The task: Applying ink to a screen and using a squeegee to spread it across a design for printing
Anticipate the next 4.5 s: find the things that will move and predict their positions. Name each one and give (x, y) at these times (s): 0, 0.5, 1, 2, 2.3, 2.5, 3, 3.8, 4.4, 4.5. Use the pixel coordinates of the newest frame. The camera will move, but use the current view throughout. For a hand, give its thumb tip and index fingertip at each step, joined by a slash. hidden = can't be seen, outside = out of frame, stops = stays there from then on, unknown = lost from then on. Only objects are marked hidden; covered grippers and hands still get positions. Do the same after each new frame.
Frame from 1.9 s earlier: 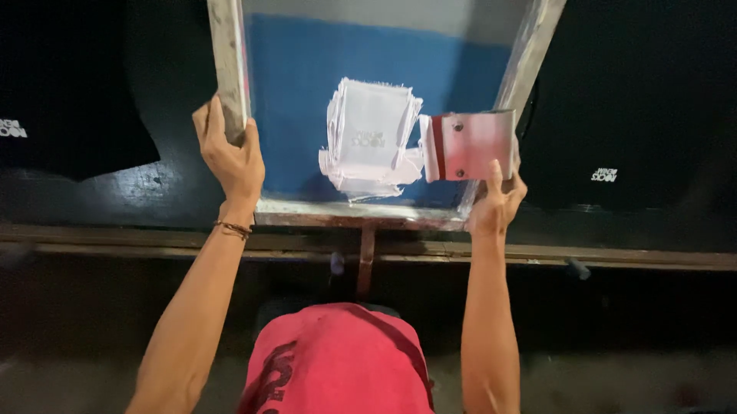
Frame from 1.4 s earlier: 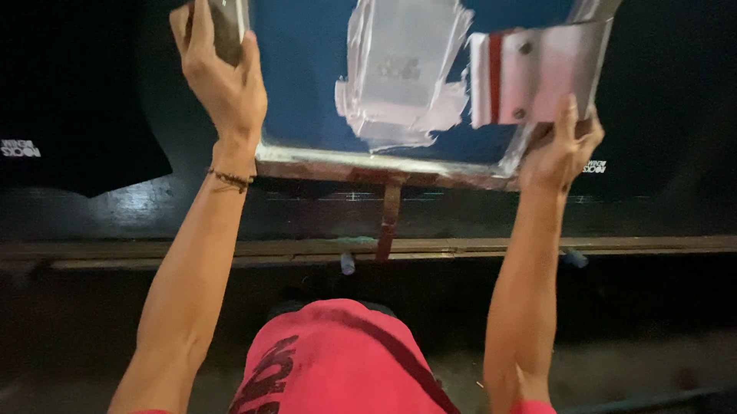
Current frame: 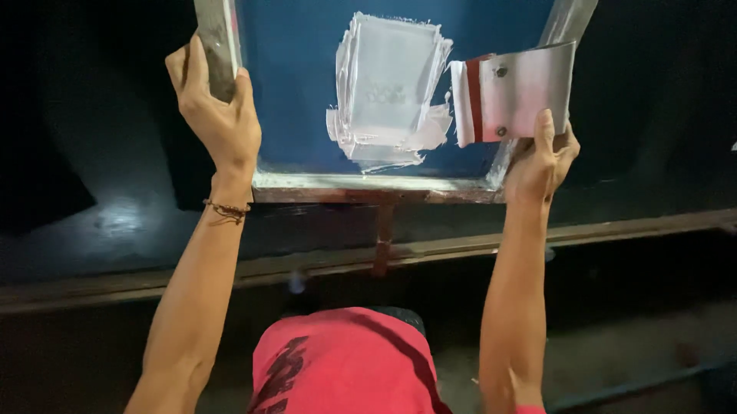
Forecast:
screen printing frame with blue mesh: (397, 46) (391, 33) (393, 6) outside stops
metal squeegee with red blade: (514, 95) (510, 95) (516, 96) (531, 89) (515, 100) (521, 97) (534, 90) (460, 95) (392, 121) (388, 140)
left hand: (236, 65)/(199, 30) (232, 67)/(192, 33) (235, 75)/(194, 30) (232, 69)/(192, 24) (233, 68)/(195, 23) (235, 70)/(195, 23) (238, 69)/(196, 24) (306, 78)/(262, 11) (355, 142)/(366, 130) (352, 161)/(366, 147)
right hand: (548, 117)/(563, 117) (544, 113)/(537, 96) (548, 93)/(537, 112) (560, 91)/(559, 78) (543, 105)/(559, 77) (549, 105)/(555, 80) (566, 85)/(558, 83) (473, 105)/(480, 97) (421, 144)/(414, 132) (418, 164)/(413, 151)

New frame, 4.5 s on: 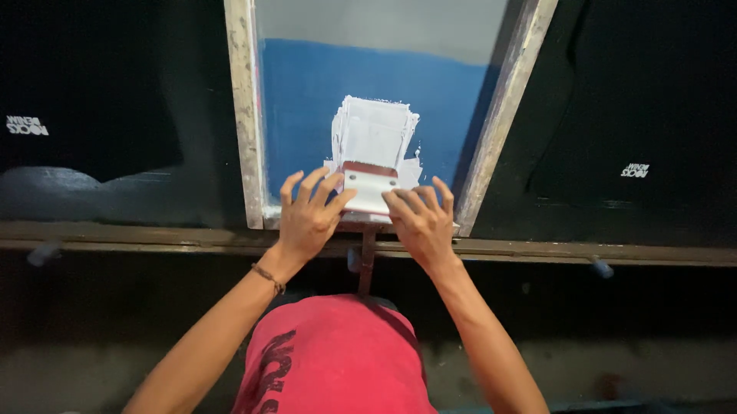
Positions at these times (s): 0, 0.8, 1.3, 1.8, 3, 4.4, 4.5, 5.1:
metal squeegee with red blade: (368, 187) (364, 195) (375, 152) (372, 169) (413, 173) (465, 160) stops
left hand: (341, 201)/(352, 192) (336, 219)/(345, 200) (345, 172)/(354, 159) (346, 180)/(353, 171) (296, 161)/(285, 136) (260, 135)/(236, 116) stops
right hand: (391, 205)/(386, 197) (384, 206)/(383, 202) (395, 169)/(394, 161) (396, 180)/(393, 173) (431, 189)/(433, 182) (486, 165)/(481, 161) (485, 166)/(482, 160) (480, 161)/(478, 158)

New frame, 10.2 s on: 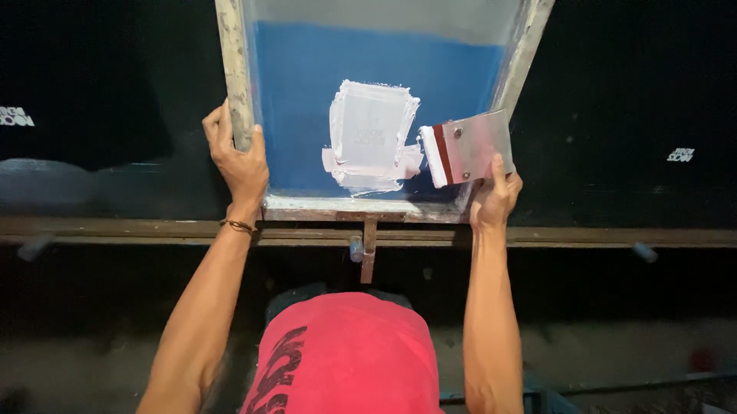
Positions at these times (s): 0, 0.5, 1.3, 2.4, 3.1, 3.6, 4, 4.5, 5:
metal squeegee with red blade: (466, 149) (465, 145) (387, 170) (370, 163) (372, 141) (370, 163) (371, 138) (367, 191) (445, 149)
left hand: (254, 125)/(227, 95) (255, 127)/(217, 96) (373, 200)/(371, 158) (349, 176)/(351, 169) (353, 154)/(352, 146) (352, 170)/(351, 164) (354, 151)/(353, 145) (341, 209)/(347, 191) (269, 133)/(238, 100)
right hand: (494, 149)/(488, 144) (492, 155)/(521, 130) (407, 186)/(407, 172) (390, 178)/(387, 170) (395, 159)/(392, 149) (394, 177)/(392, 168) (393, 157)/(391, 147) (390, 205)/(385, 193) (461, 164)/(465, 152)

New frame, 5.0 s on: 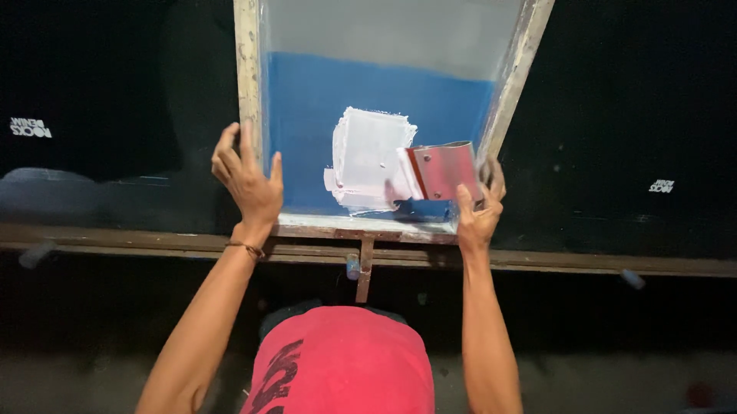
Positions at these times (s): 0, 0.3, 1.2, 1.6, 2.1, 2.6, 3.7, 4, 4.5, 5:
metal squeegee with red blade: (441, 173) (448, 167) (375, 144) (369, 188) (406, 185) (449, 166) (457, 166) stops
left hand: (276, 152)/(250, 121) (267, 142)/(237, 114) (363, 157)/(365, 147) (357, 206)/(361, 199) (310, 176)/(297, 154) (267, 146)/(241, 123) stops
right hand: (456, 187)/(460, 176) (467, 180)/(472, 167) (389, 166)/(392, 154) (385, 206)/(386, 195) (421, 200)/(427, 192) (468, 178)/(473, 165) (477, 177)/(489, 157) (476, 176)/(487, 156) (477, 177)/(490, 158) (476, 176)/(473, 167)

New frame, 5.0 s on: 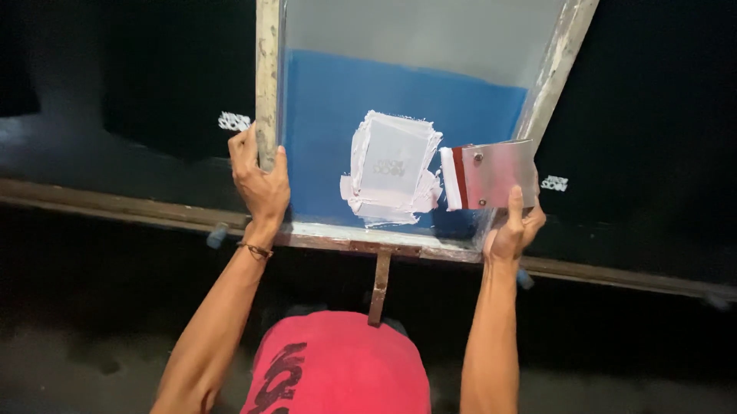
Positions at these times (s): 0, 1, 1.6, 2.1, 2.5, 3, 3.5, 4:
right hand: (510, 183)/(506, 174) (517, 181)/(509, 185) (519, 181)/(512, 181) (524, 176)/(519, 172) (517, 178)/(519, 170) (521, 181)/(515, 174) (520, 180)/(518, 169) (513, 183)/(528, 163)

